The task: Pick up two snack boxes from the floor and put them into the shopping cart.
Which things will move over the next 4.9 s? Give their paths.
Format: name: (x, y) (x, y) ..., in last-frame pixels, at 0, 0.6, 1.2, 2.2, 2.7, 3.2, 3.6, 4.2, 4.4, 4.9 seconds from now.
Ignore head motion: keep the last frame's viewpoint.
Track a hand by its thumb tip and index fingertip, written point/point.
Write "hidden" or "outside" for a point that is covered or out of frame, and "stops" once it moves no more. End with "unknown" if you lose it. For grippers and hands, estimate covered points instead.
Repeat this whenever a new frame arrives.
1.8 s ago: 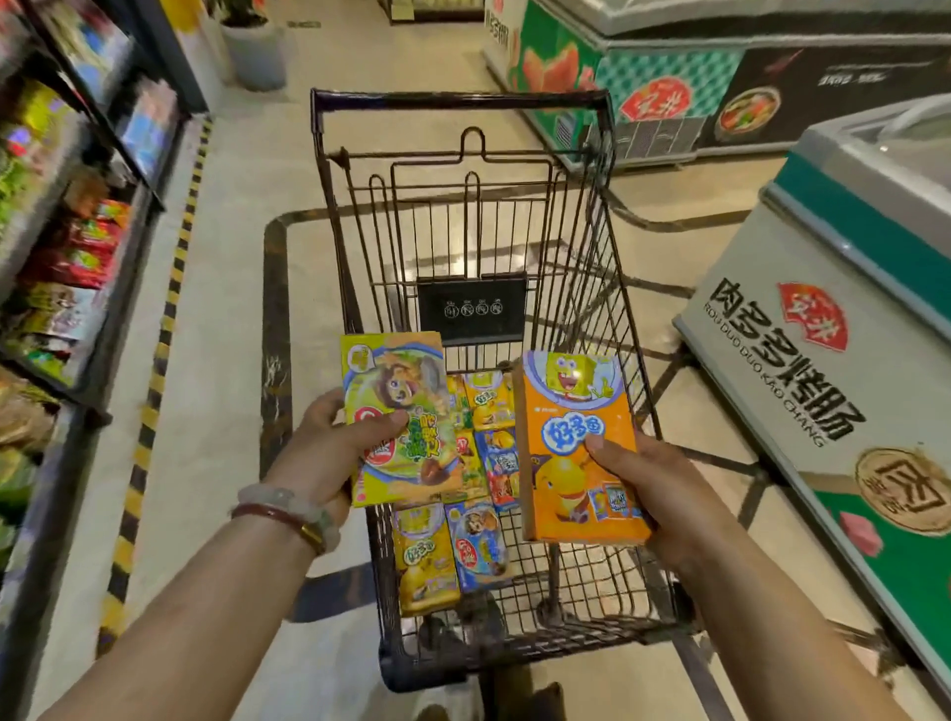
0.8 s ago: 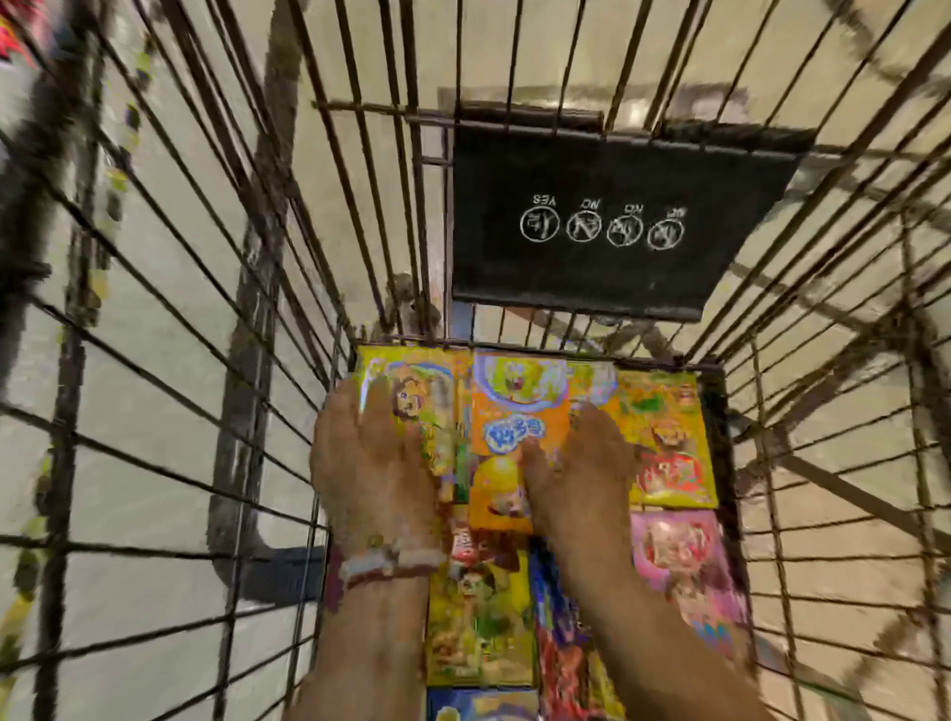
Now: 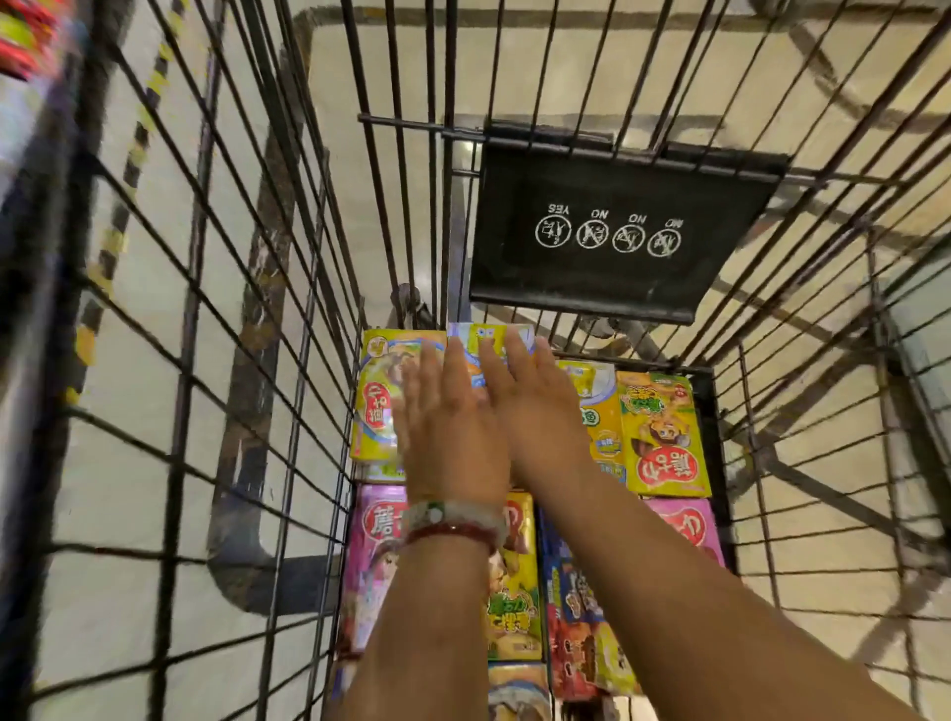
orange SpongeBob snack box: (492, 372) (505, 438) (505, 438) hidden hidden hidden hidden hidden hidden hidden

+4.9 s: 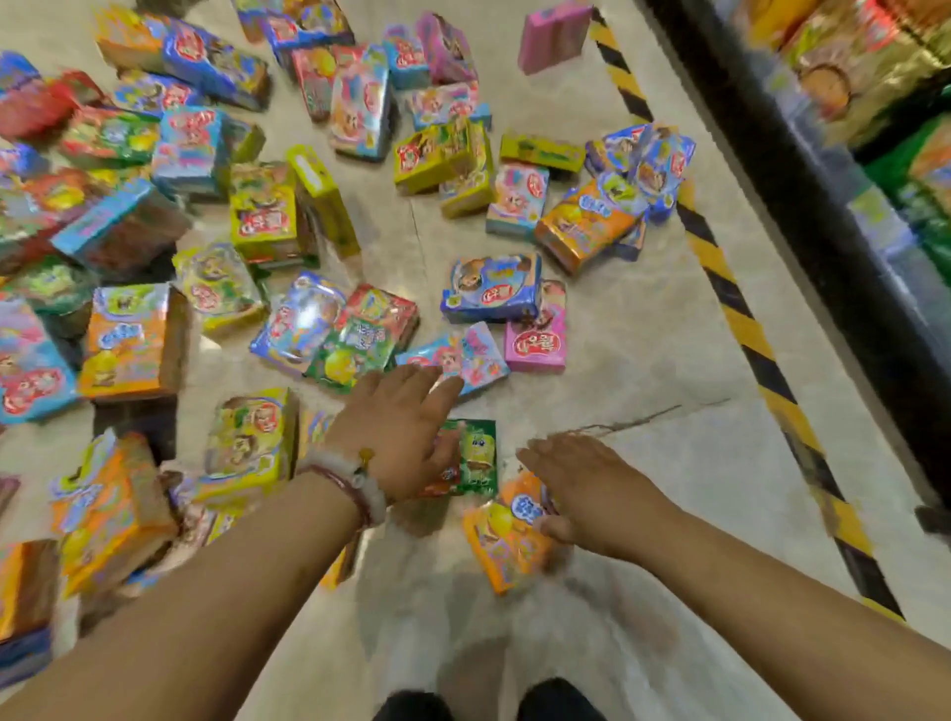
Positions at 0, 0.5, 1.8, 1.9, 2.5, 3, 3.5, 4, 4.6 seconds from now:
left hand: (449, 445)/(440, 407) (447, 465)/(447, 408) unknown
right hand: (537, 517)/(524, 457) (521, 527)/(503, 480) unknown

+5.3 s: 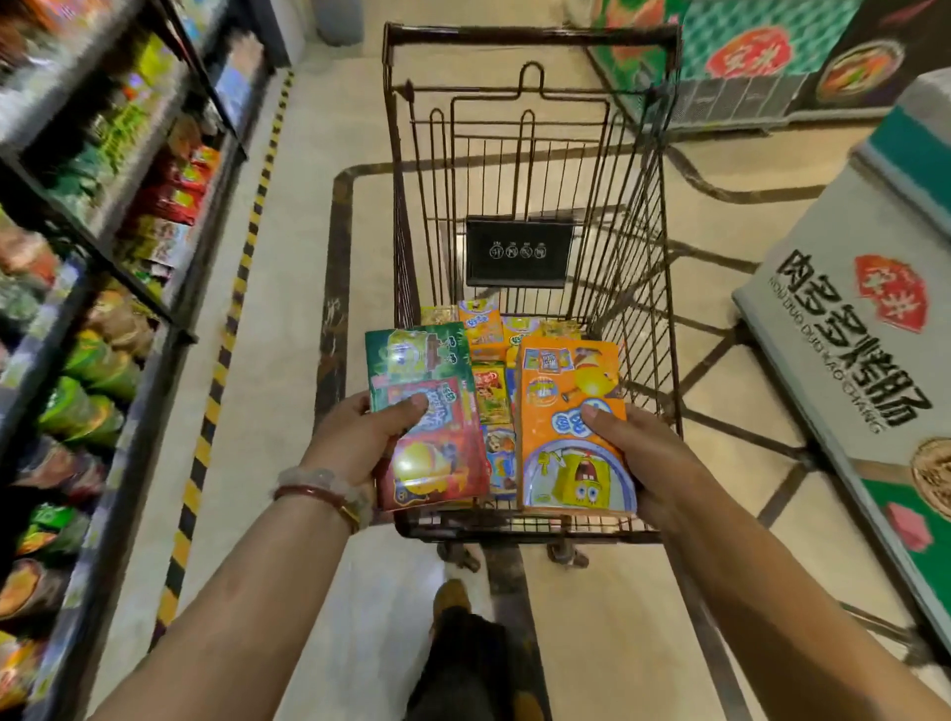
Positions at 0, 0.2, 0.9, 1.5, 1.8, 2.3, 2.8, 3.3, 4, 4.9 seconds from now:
green and red SpongeBob snack box: (428, 418) (439, 342) (455, 372) (442, 375) (443, 370) (451, 387) (451, 387) (451, 387) hidden hidden
orange SpongeBob snack box: (575, 425) (554, 380) (511, 384) (484, 381) (487, 381) (493, 378) (493, 378) (493, 378) hidden hidden
left hand: (426, 403)/(423, 399) (454, 327)/(417, 341) (446, 369)/(428, 368) (459, 383)/(449, 383) (460, 373)/(447, 372) (459, 279)/(456, 267) (312, 13)/outside unknown
right hand: (580, 408)/(569, 402) (563, 365)/(560, 361) (514, 375)/(522, 371) (484, 382)/(485, 360) (466, 388)/(468, 376) (488, 287)/(486, 266) (410, 30)/outside outside unknown

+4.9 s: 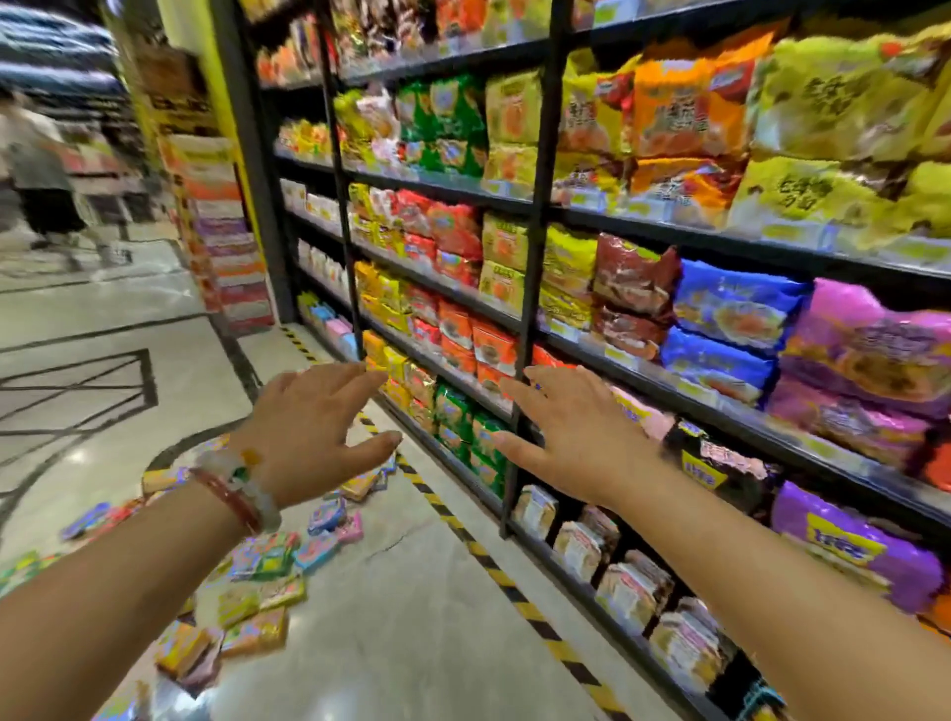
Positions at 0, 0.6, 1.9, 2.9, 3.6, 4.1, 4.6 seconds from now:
blue monkey snack box: (327, 516) (327, 516) (327, 516) (322, 515) (280, 417) (248, 336) (269, 333)
pink snack box: (349, 526) (349, 526) (349, 526) (344, 524) (324, 421) (310, 349) (340, 357)
left hand: (397, 427)/(386, 362) (290, 336)/(277, 313) (284, 401)/(280, 395) (327, 516)/(325, 510) (282, 414)/(279, 417) (254, 324)/(253, 343) (280, 330)/(286, 335)
right hand: (487, 423)/(492, 366) (364, 330)/(366, 309) (318, 401)/(328, 403) (337, 523)/(350, 520) (323, 417)/(327, 418) (307, 343)/(314, 349) (343, 353)/(349, 356)

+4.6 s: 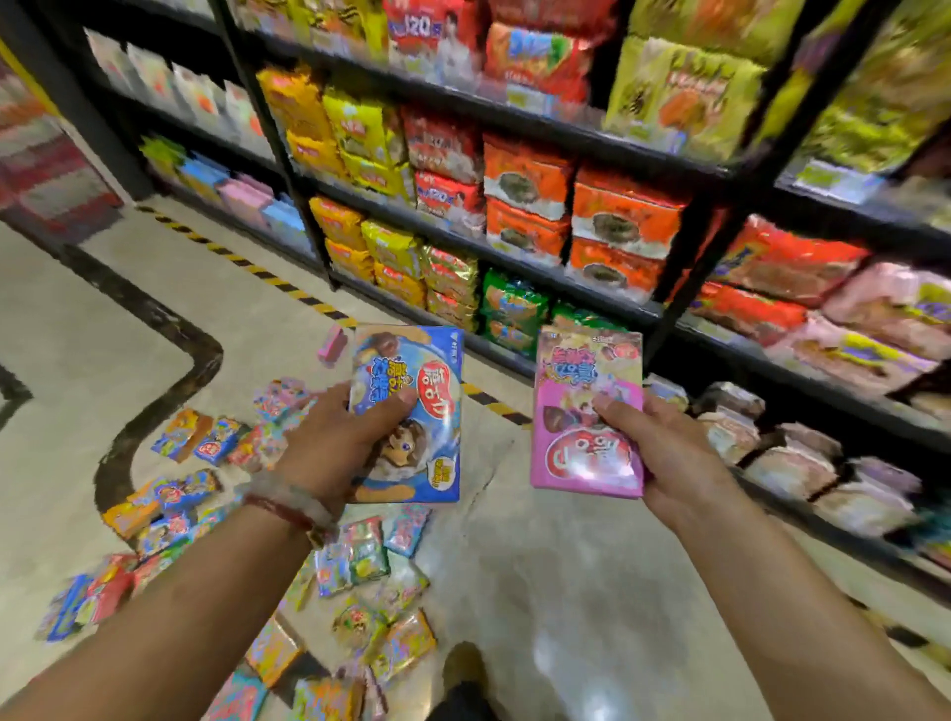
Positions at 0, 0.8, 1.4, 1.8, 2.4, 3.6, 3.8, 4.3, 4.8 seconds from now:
blue monkey snack box: (406, 415) outside hidden hidden hidden hidden outside hidden hidden
left hand: (422, 393)/(426, 391) outside unknown

